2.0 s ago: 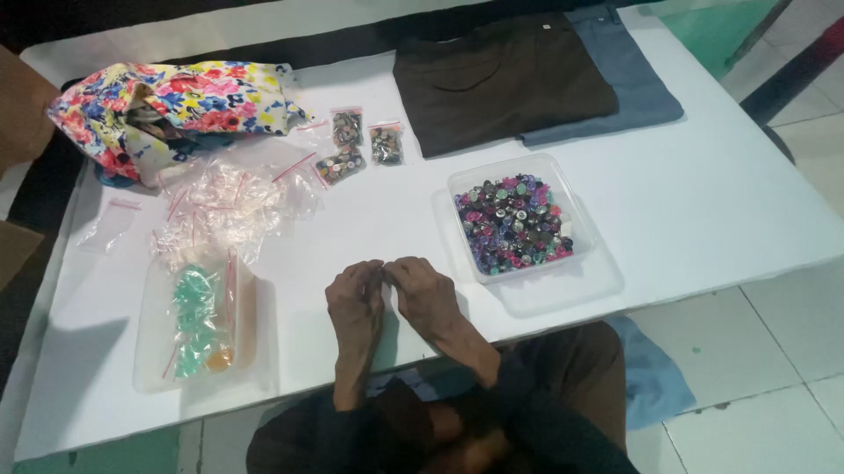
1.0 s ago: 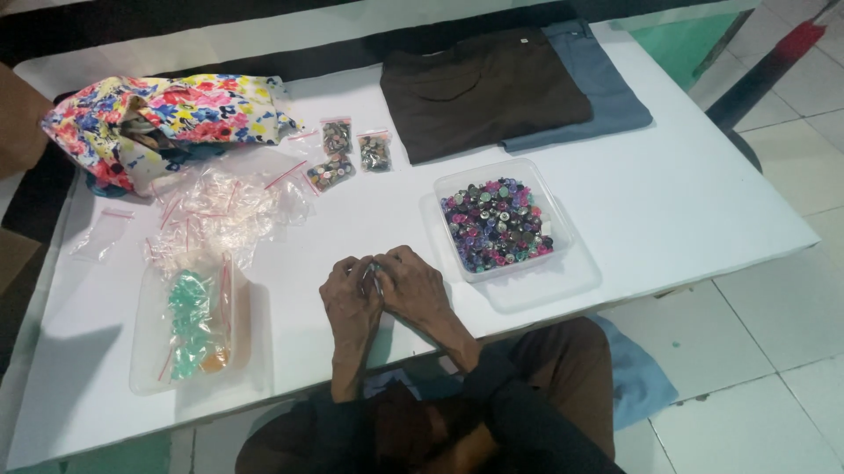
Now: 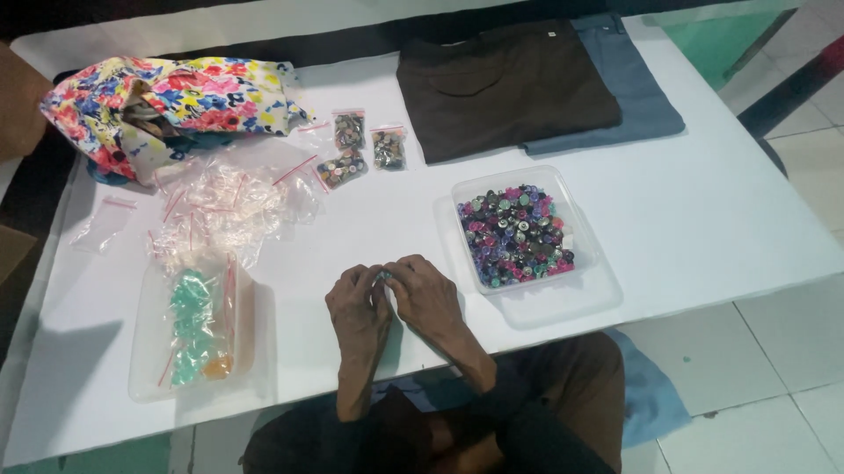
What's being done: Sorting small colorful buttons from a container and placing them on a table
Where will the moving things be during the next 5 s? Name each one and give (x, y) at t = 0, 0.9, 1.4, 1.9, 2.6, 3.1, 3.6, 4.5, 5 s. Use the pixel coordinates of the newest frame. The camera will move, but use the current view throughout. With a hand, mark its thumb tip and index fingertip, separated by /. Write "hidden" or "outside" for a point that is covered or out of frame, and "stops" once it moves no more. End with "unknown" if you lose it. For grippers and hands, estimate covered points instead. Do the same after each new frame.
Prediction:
left hand: (378, 284)/(382, 268) (486, 262)/(492, 259) (524, 228)/(530, 226) (510, 225)/(514, 218) (503, 223)/(517, 208) (488, 216)/(514, 196) (482, 217)/(495, 209) (520, 222)/(519, 204) (513, 223)/(518, 210)
right hand: (387, 278)/(384, 269) (554, 223)/(544, 219) (548, 218)/(546, 209) (551, 202)/(540, 196) (552, 202)/(536, 197) (526, 183)/(520, 180) (543, 204)/(545, 208) (518, 216)/(509, 217) (516, 214)/(512, 215)

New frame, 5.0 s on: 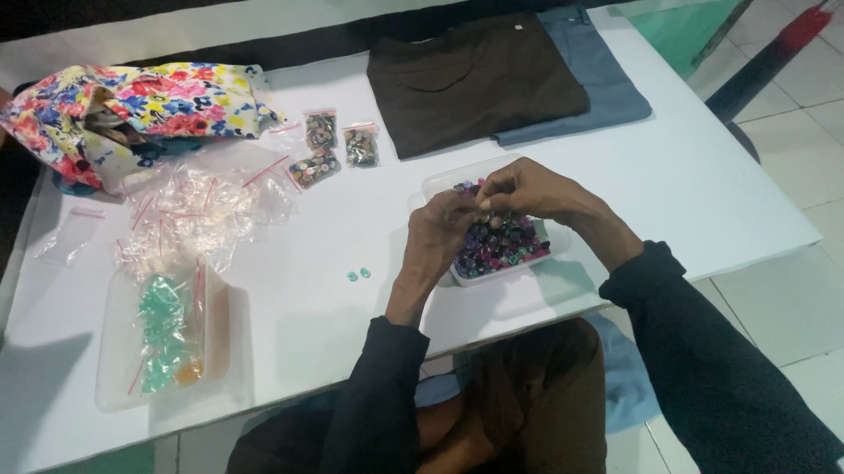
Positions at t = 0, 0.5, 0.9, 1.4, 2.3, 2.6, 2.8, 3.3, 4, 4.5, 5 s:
teal button: hidden hidden hidden hidden (327, 297) (331, 296) (335, 296) (342, 294) (353, 291) stops
left hand: (478, 216)/(481, 203) (474, 229)/(482, 216) (473, 226)/(483, 214) (479, 218)/(481, 209) (344, 302)/(335, 284) (342, 302)/(338, 283) (345, 301)/(344, 285) (414, 270)/(411, 258) (462, 248)/(475, 243) (464, 234)/(469, 233) (465, 243)/(478, 238)
right hand: (480, 207)/(477, 209) (516, 212)/(508, 215) (508, 216)/(509, 213) (481, 212)/(476, 197) (359, 298)/(351, 277) (358, 298)/(354, 281) (357, 293)/(354, 285) (475, 232)/(473, 220) (520, 180)/(504, 177) (510, 235)/(507, 230) (510, 209)/(499, 208)

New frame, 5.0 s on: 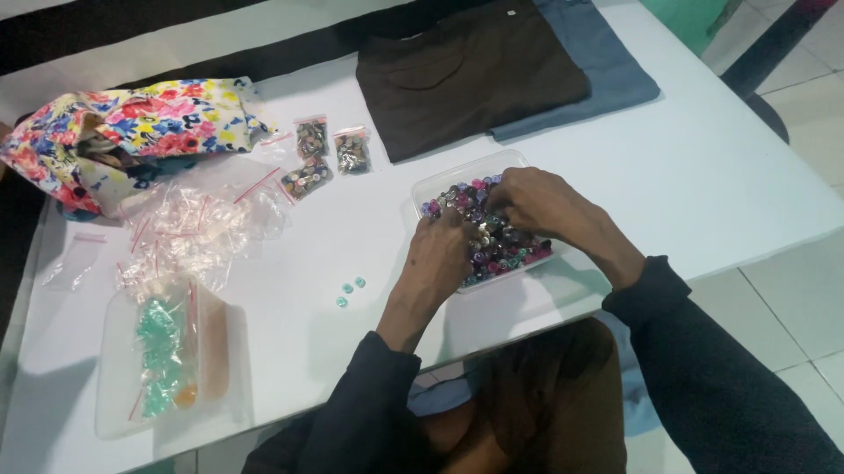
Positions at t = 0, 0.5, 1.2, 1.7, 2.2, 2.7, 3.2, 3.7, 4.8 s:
teal button: hidden hidden hidden hidden (351, 271) (342, 303) (343, 299) stops
teal button: hidden hidden hidden hidden (402, 290) (384, 294) (369, 297) stops
left hand: (460, 246)/(475, 240) (472, 230)/(478, 201) (477, 228)/(478, 217) (479, 227)/(481, 216) (353, 273)/(346, 268) (346, 313)/(338, 302) (351, 310)/(346, 298) (461, 260)/(460, 257) (444, 266)/(457, 247)
right hand: (506, 208)/(495, 207) (482, 212)/(477, 209) (480, 209)/(472, 215) (481, 205)/(476, 217) (389, 305)/(380, 291) (356, 313)/(356, 296) (434, 280)/(422, 274) (500, 236)/(472, 241) (496, 255)/(472, 274)

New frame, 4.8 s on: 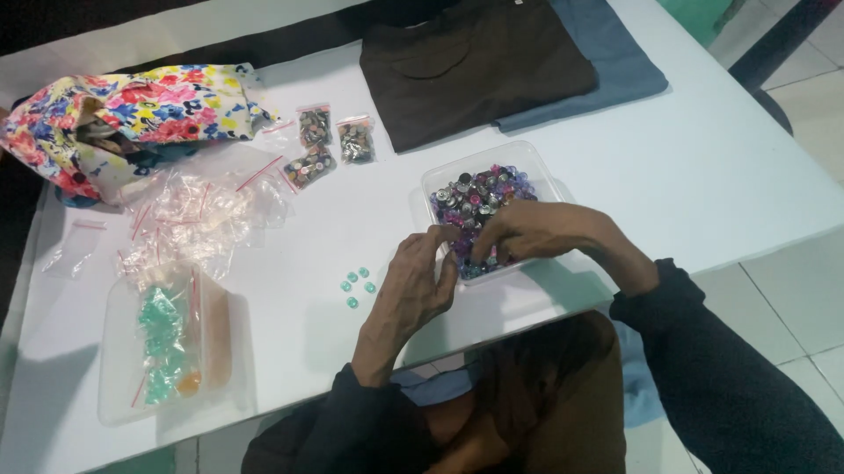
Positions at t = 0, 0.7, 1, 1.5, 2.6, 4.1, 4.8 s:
left hand: (445, 258)/(459, 239) (454, 255)/(464, 247) (472, 253)/(478, 253) (469, 238)/(471, 236) (462, 215)/(468, 201) stops
right hand: (498, 248)/(473, 267) (497, 258)/(505, 267) (510, 244)/(501, 244) (515, 238)/(511, 232) (493, 251)/(478, 258) (487, 218)/(477, 206) (491, 220)/(484, 211)

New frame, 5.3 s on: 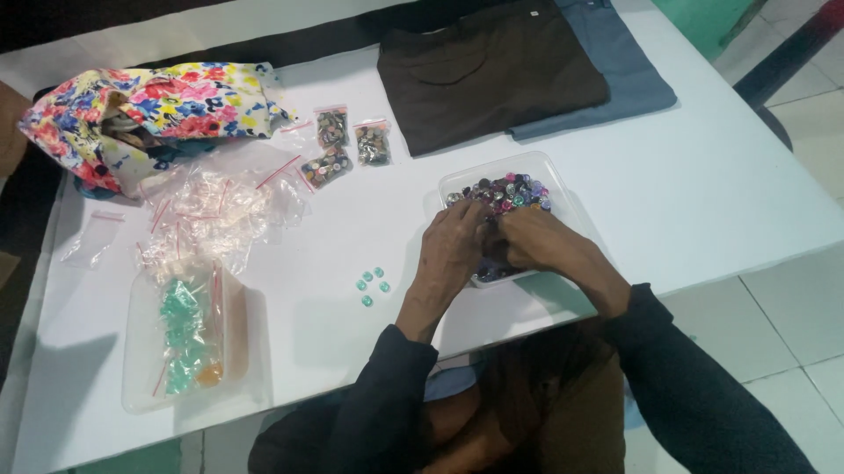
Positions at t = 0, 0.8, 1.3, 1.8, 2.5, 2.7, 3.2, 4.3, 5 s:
teal button: hidden hidden hidden (516, 220) hidden hidden hidden (389, 303) (390, 297)
left hand: (482, 227)/(485, 213) (490, 231)/(493, 216) (487, 218)/(485, 209) (485, 216)/(489, 201) (501, 224)/(500, 208) (500, 223)/(496, 210) (497, 220)/(490, 211) (369, 317)/(357, 308) (362, 312)/(352, 302)
right hand: (512, 250)/(509, 250) (513, 237)/(505, 233) (494, 261)/(488, 251) (514, 209)/(507, 197) (497, 219)/(493, 199) (503, 223)/(494, 199) (492, 218)/(491, 199) (387, 311)/(385, 286) (387, 307)/(389, 271)

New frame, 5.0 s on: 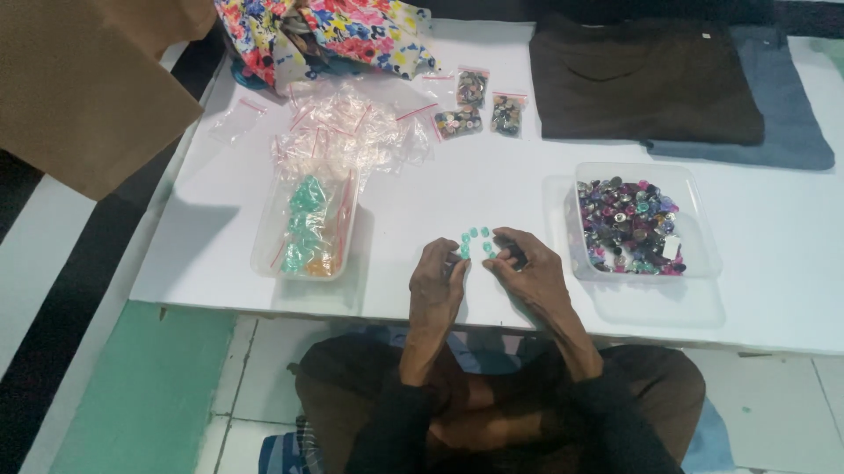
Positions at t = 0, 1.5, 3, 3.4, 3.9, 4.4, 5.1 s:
teal button: (492, 255) (511, 253) hidden hidden hidden hidden hidden
left hand: (464, 259)/(458, 248) (493, 259)/(488, 247) (576, 251)/(583, 223) (465, 269)/(457, 241) (466, 250)/(475, 224) (462, 250)/(458, 224) (382, 233)/(374, 210)
right hand: (486, 263)/(497, 233) (524, 264)/(531, 245) (589, 235)/(599, 216) (483, 267)/(490, 246) (475, 255)/(476, 222) (475, 260)/(486, 215) (368, 183)/(371, 162)

